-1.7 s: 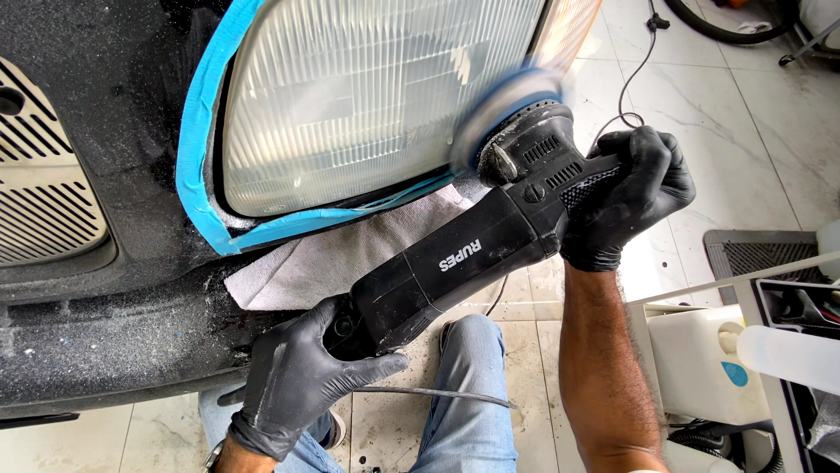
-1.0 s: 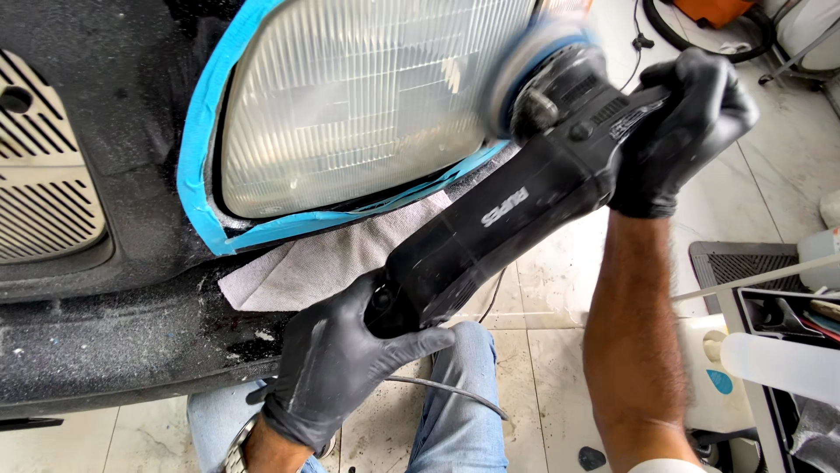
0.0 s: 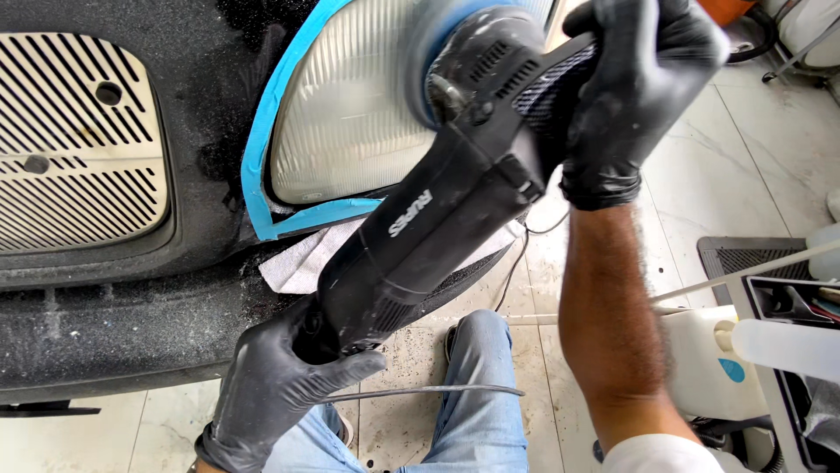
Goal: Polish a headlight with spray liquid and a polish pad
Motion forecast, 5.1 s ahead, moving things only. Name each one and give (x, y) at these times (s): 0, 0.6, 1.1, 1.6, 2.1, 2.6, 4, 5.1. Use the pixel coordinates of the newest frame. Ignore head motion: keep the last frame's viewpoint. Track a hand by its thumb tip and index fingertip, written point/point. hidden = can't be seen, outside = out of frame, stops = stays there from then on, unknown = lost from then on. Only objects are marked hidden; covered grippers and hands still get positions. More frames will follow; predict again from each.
black Rupes polisher with wool pad: (440, 197) (386, 253) (375, 257) (364, 262) (363, 259) (339, 267) (301, 281) (359, 237)
left hand: (382, 357)/(347, 333) (331, 382)/(302, 330) (312, 383)/(294, 341) (294, 384)/(281, 337) (296, 383)/(277, 348) (283, 396)/(262, 369) (241, 397)/(210, 379) (282, 390)/(274, 341)
right hand: outside/(576, 27) (516, 125)/(488, 152) (502, 149)/(471, 169) (494, 158)/(469, 179) (490, 153)/(463, 177) (463, 154)/(440, 177) (419, 174)/(399, 201) (526, 92)/(512, 133)

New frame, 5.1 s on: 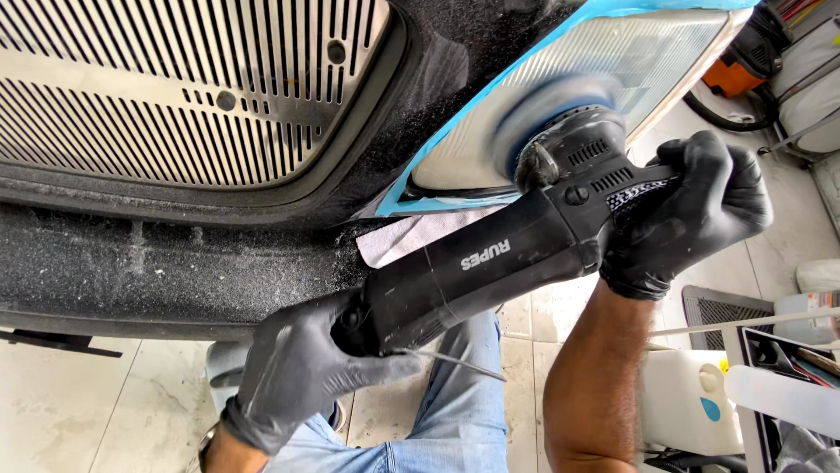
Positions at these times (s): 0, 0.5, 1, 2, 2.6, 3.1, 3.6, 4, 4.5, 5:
black Rupes polisher with wool pad: (512, 236) (515, 228) (537, 226) (516, 237) (571, 217) (527, 235) (556, 226) (501, 238) (503, 237) (522, 231)
left hand: (417, 365)/(387, 318) (417, 352)/(368, 327) (446, 353)/(408, 324) (423, 356)/(380, 347) (489, 349)/(451, 319) (447, 359)/(420, 313) (477, 347)/(437, 318) (418, 356)/(390, 332) (419, 353)/(391, 338) (443, 350)/(423, 322)
right hand: (708, 140)/(681, 172) (721, 125)/(685, 153) (731, 108)/(697, 128) (699, 127)/(670, 148) (765, 88)/(731, 103) (712, 102)/(679, 127) (752, 94)/(714, 114) (696, 104)/(663, 126) (701, 107)/(664, 123) (729, 99)/(689, 113)

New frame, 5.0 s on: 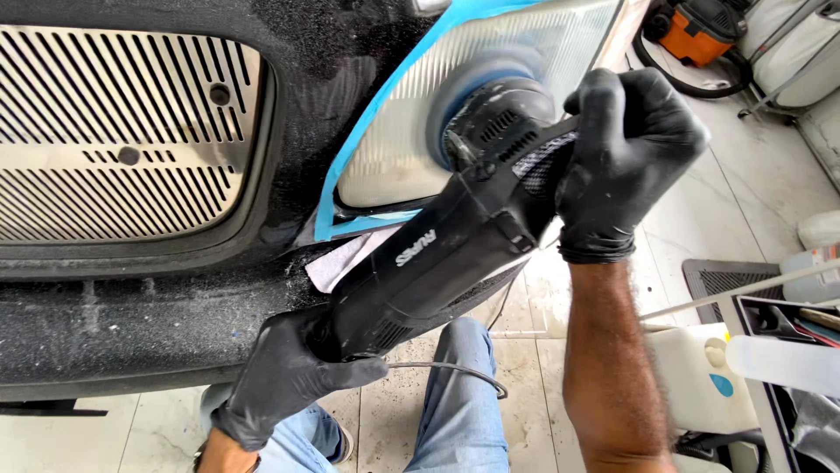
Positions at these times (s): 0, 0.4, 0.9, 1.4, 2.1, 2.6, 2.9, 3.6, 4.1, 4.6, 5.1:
black Rupes polisher with wool pad: (444, 234) (430, 238) (543, 198) (470, 231) (491, 219) (442, 253) (433, 263) (446, 247) (472, 243) stops
left hand: (388, 365)/(373, 339) (376, 372)/(356, 354) (495, 328)/(450, 324) (422, 356)/(390, 342) (446, 353)/(408, 342) (387, 369)/(356, 332) (379, 373)/(350, 325) (393, 368)/(357, 352) (412, 364)/(380, 344) (414, 362)/(383, 334) (412, 366)/(382, 337)
right hand: (608, 76)/(579, 95) (585, 82)/(561, 103) (698, 54)/(672, 69) (630, 70)/(602, 92) (653, 49)/(621, 69) (585, 127)/(558, 150) (568, 147)/(547, 177) (596, 109)/(569, 130) (627, 86)/(595, 109) (628, 86)/(598, 111) (617, 80)/(591, 110)

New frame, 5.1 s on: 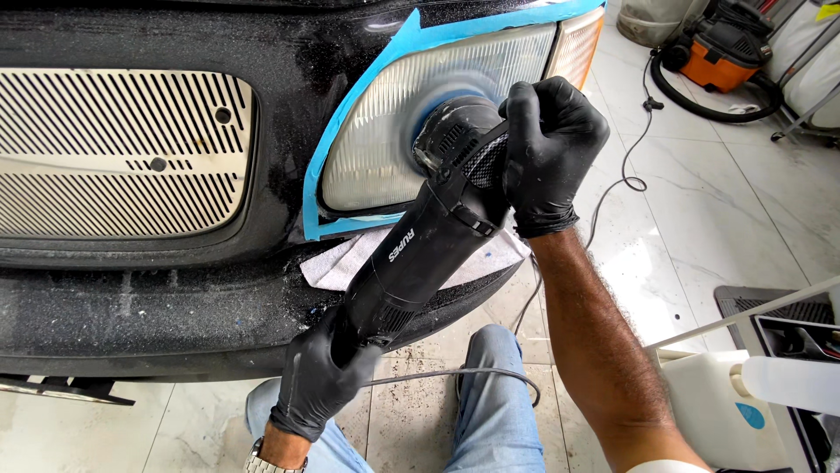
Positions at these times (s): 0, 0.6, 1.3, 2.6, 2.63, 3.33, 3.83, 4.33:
black Rupes polisher with wool pad: (425, 231) (418, 247) (514, 351) (535, 425) (536, 425) hidden hidden (516, 410)
left hand: (381, 351)/(358, 327) (386, 369)/(370, 360) (396, 405)/(388, 392) (468, 465)/(449, 468) (469, 457)/(447, 468) unknown
right hand: (523, 89)/(507, 115) (505, 87)/(491, 121) (673, 290)/(641, 311) (668, 410)/(637, 387) (668, 410)/(635, 388) outside outside outside

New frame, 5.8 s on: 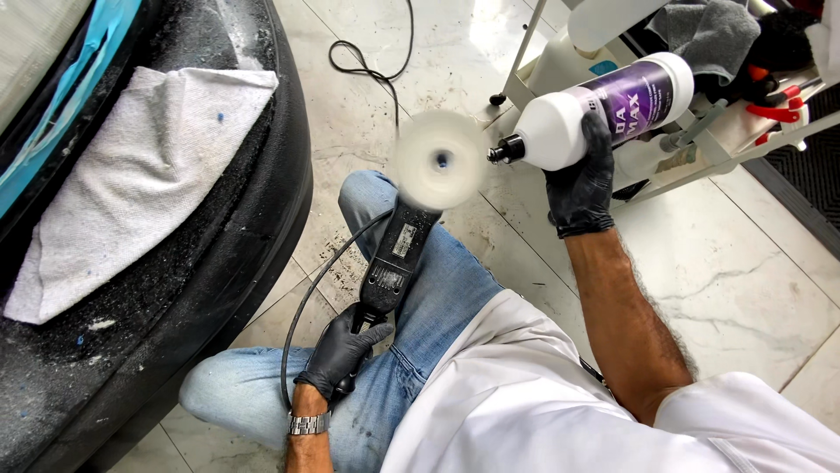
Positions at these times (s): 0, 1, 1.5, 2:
white polish bottle with purple label: (601, 112) (545, 126) (544, 142) (542, 259)
right hand: (592, 120)/(587, 99) (552, 115)/(531, 108) (562, 126)/(543, 120) (540, 241)/(536, 254)

